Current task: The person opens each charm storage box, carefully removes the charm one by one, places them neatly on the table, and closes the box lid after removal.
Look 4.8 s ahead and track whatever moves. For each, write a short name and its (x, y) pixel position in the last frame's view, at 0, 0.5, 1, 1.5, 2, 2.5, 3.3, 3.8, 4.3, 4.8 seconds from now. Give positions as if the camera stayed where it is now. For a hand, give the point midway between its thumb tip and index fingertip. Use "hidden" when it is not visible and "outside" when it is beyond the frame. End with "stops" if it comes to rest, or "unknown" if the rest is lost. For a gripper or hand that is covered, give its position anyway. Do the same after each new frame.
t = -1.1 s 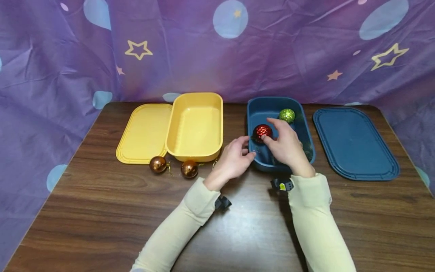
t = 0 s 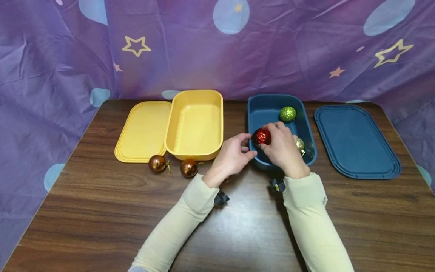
red textured ball ornament: (262, 137) (265, 133) (276, 125) (284, 125) (281, 152) (272, 168) (256, 183) stops
right hand: (267, 137) (269, 133) (281, 122) (290, 126) (289, 153) (277, 168) (262, 182) (262, 181) stops

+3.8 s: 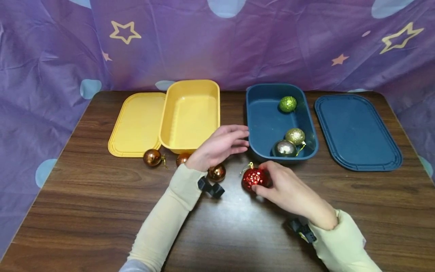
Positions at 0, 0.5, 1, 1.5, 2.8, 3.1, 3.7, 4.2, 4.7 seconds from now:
red textured ball ornament: (255, 179) (253, 177) (253, 178) (254, 175) (252, 170) stops
right hand: (261, 176) (261, 173) (262, 173) (264, 167) (268, 170) (276, 164) (296, 143) (290, 144) (290, 144)

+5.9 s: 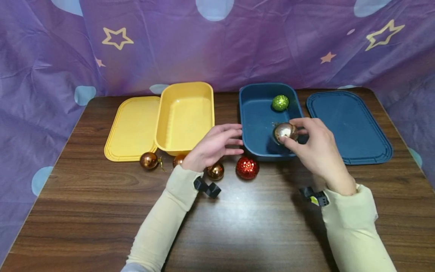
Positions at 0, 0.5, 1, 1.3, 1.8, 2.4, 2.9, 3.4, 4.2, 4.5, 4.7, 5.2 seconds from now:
shiny silver ball ornament: (285, 134) (287, 132) (290, 136) (293, 143) (295, 152) (296, 165) (289, 175) (288, 179) (287, 183) (285, 183) stops
right hand: (291, 131) (293, 129) (298, 133) (299, 141) (302, 154) (303, 167) (296, 174) (293, 177) (289, 180) stops

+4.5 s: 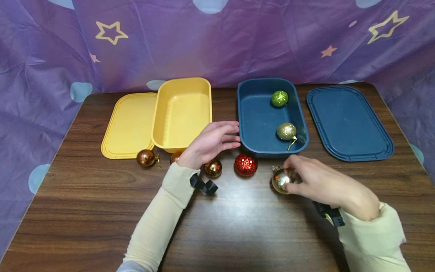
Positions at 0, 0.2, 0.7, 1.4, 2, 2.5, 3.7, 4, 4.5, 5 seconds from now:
right hand: (287, 177) (286, 177) (285, 175) (283, 174) (285, 172) (297, 166) (291, 129) (290, 130) (286, 134) (286, 134)

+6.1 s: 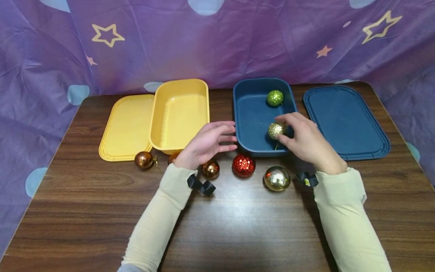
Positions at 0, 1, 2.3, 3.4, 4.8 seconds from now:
gold glitter ornament: (277, 131) (287, 125) (300, 124) (321, 149) (315, 166)
right hand: (281, 128) (289, 123) (303, 125) (324, 153) (316, 167)

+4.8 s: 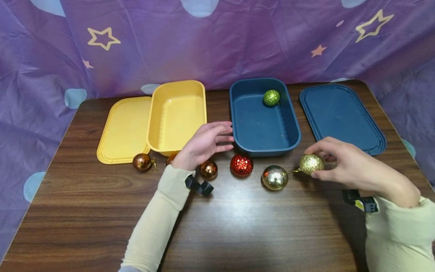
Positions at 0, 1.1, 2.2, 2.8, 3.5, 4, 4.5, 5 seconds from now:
gold glitter ornament: (311, 164) (307, 171) (308, 170) (308, 170) (308, 171) (308, 173) (317, 186) (317, 186)
right hand: (312, 165) (307, 169) (308, 167) (308, 167) (307, 168) (307, 168) (309, 161) (317, 146)

